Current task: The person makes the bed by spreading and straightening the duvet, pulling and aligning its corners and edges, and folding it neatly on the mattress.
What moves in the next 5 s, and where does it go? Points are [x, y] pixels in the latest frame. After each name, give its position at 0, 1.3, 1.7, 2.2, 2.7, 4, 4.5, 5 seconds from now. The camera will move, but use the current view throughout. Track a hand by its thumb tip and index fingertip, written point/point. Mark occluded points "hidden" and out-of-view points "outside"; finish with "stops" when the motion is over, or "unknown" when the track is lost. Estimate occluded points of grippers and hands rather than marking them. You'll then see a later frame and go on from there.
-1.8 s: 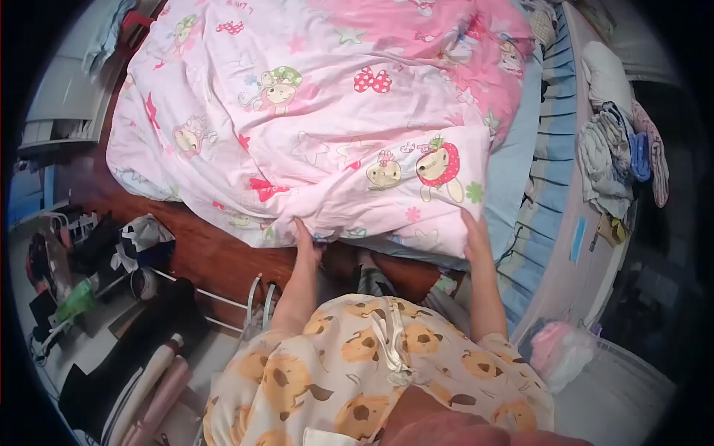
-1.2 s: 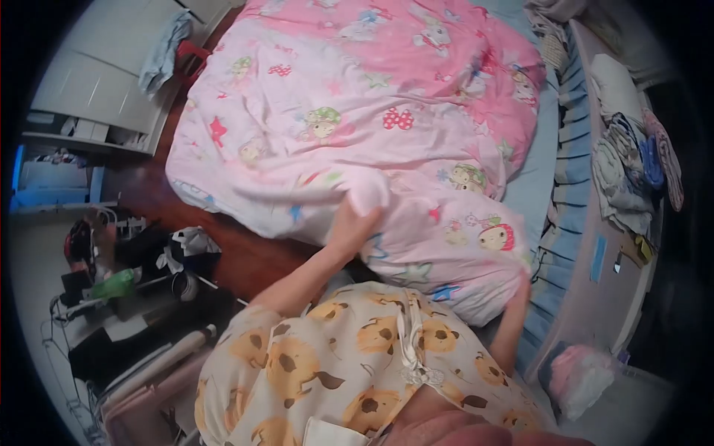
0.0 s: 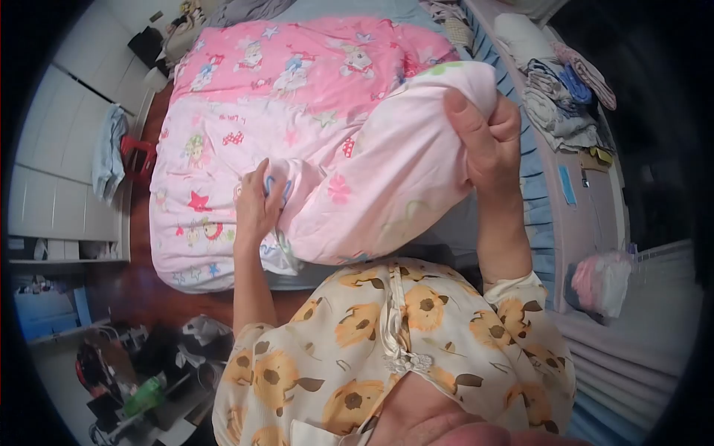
pink cartoon-print duvet: [312, 139] [356, 83] [278, 141] [318, 70] [340, 67] [286, 155] [320, 151] [417, 133]
left hand: [281, 182]/[265, 167] [320, 205]/[314, 211] [350, 247]/[349, 249] [359, 183]/[351, 185] [428, 139]/[424, 132] [347, 258]/[334, 231] [334, 233]/[331, 222] [352, 248]/[350, 238]
right hand: [444, 97]/[436, 87] [407, 56]/[404, 61] [345, 231]/[345, 233] outside [445, 77]/[452, 75] [449, 182]/[442, 187] [418, 204]/[423, 193] [589, 181]/[587, 180]

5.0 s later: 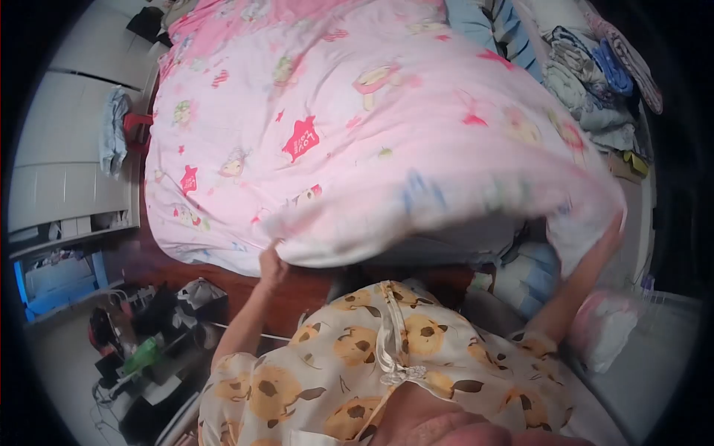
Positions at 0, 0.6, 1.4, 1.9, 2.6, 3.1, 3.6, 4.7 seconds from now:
pink cartoon-print duvet: [346, 123] [325, 142] [263, 183] [257, 191] [202, 188] [157, 196] [192, 189] [129, 202]
left hand: [287, 250]/[287, 238] [346, 264]/[349, 258] [254, 264]/[264, 259] [225, 290]/[229, 288] [202, 255]/[203, 249] [159, 260]/[162, 249] [167, 302]/[170, 302] [140, 250]/[147, 246]
right hand: [609, 213]/[608, 208] [488, 232]/[498, 224] [329, 242]/[329, 234] [364, 267]/[351, 258] [234, 262]/[226, 247] [196, 248]/[198, 247] [250, 268]/[249, 265] [153, 269]/[156, 265]

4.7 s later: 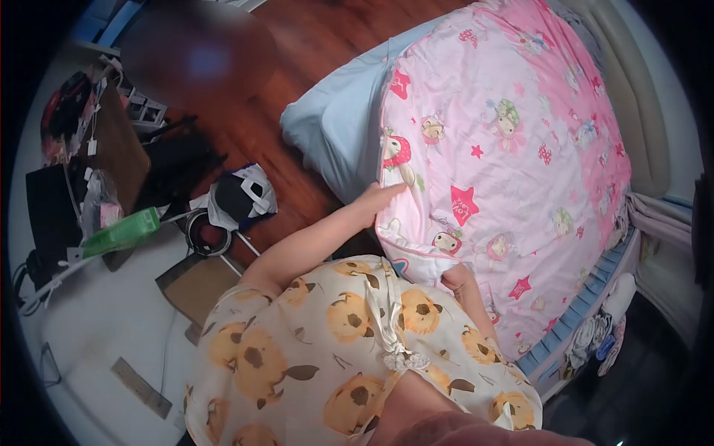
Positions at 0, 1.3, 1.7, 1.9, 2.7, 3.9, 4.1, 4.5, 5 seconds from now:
pink cartoon-print duvet: [502, 167] [502, 120] [495, 120] [492, 96] [491, 49] [517, 55] [509, 54] [538, 49] [555, 44]
left hand: [402, 189]/[404, 188] [328, 92]/[336, 93] [306, 53]/[311, 57] [305, 18]/[310, 24] outside [505, 6]/[500, 7] outside outside outside
right hand: [429, 262]/[422, 250] [364, 163]/[368, 155] [354, 149]/[357, 149] [344, 94]/[351, 97] [390, 31]/[391, 38] [436, 35]/[433, 36] [423, 28]/[420, 31] [488, 3]/[490, 6] [521, 6]/[519, 9]

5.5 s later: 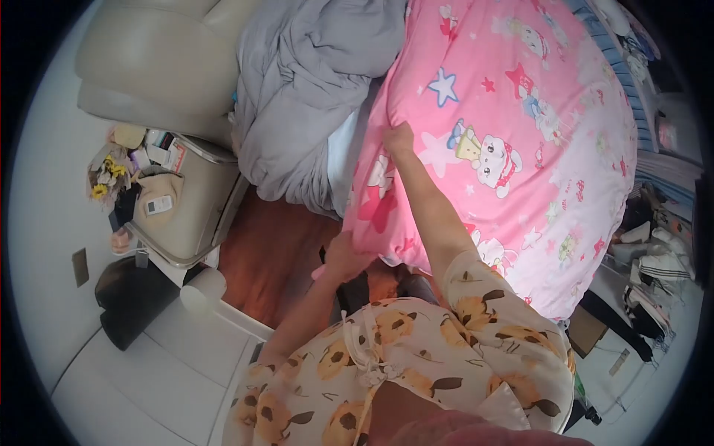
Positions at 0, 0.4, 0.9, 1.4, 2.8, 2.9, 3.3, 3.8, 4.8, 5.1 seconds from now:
pink cartoon-print duvet: [508, 151] [534, 182] [554, 203] [576, 150] [552, 140] [547, 149] [611, 220] [622, 196] [591, 139] [566, 183]
left hand: [375, 255]/[357, 236] [432, 247]/[426, 235] [486, 276]/[488, 270] [432, 123]/[433, 107] [406, 220]/[419, 200] [423, 229]/[434, 208] [528, 247]/[524, 242] [481, 54]/[469, 67] [584, 39]/[582, 38] [556, 186]/[554, 186]
right hand: [385, 127]/[396, 128] [495, 116]/[494, 123] [522, 249]/[516, 252] [559, 60]/[554, 57] [428, 110]/[474, 96] [440, 162]/[466, 155] [591, 256]/[592, 236] [591, 298]/[588, 281] [517, 258]/[514, 243] [495, 278]/[493, 267]

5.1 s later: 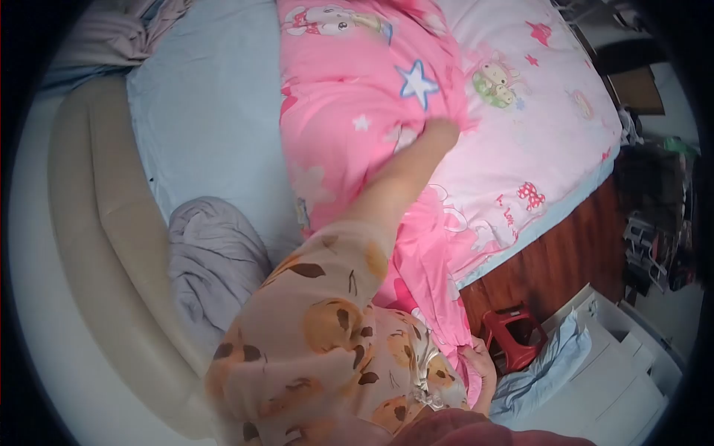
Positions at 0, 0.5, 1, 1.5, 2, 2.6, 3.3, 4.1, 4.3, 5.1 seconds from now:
pink cartoon-print duvet: [446, 128] [360, 112] [297, 136] [390, 142] [463, 206] [412, 253] [380, 265] [375, 231] [369, 257] [348, 272]
left hand: [449, 126]/[450, 123] [173, 81]/[172, 79] [179, 208]/[179, 211] [318, 269]/[344, 264] [396, 381]/[397, 356] [262, 399]/[262, 395] [288, 383]/[285, 378] [256, 344]/[257, 343] [278, 335]/[278, 333] [273, 365]/[269, 360]
right hand: [460, 350]/[453, 340] [443, 311]/[432, 296] [369, 285]/[355, 275] [393, 267]/[380, 244] [416, 382]/[400, 353] [483, 253]/[479, 239] [457, 276]/[455, 269] [453, 281]/[452, 275] [452, 282]/[453, 277] [465, 304]/[464, 301]

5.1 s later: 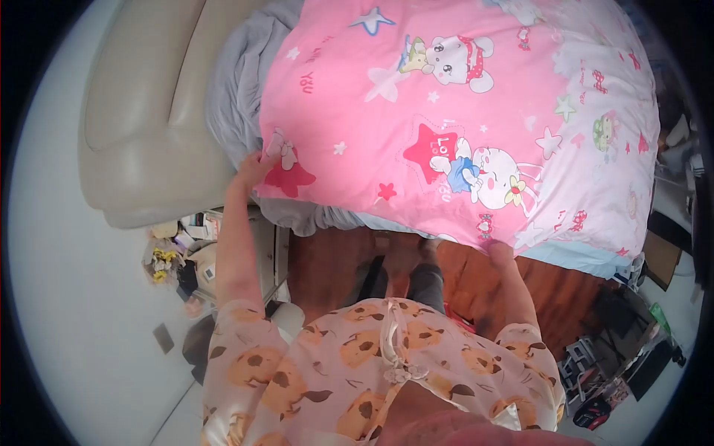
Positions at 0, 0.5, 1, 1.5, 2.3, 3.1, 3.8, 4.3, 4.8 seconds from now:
pink cartoon-print duvet: [469, 117] [472, 119] [460, 132] [454, 131] [436, 116] [457, 155] [531, 151] [580, 158] [579, 160]
left hand: [276, 158]/[269, 156] [284, 189]/[282, 166] [258, 227]/[259, 215] [277, 230]/[277, 228] [284, 249]/[286, 252] [261, 194]/[259, 197] [460, 230]/[475, 213] [559, 221]/[560, 201] [555, 197]/[554, 188]
right hand: [492, 251]/[490, 248] [474, 227]/[475, 219] [422, 229]/[421, 220] [363, 175]/[363, 169] [299, 95]/[296, 93] [472, 225]/[475, 217] [549, 249]/[543, 246] [605, 222]/[602, 215] [598, 232]/[605, 223]

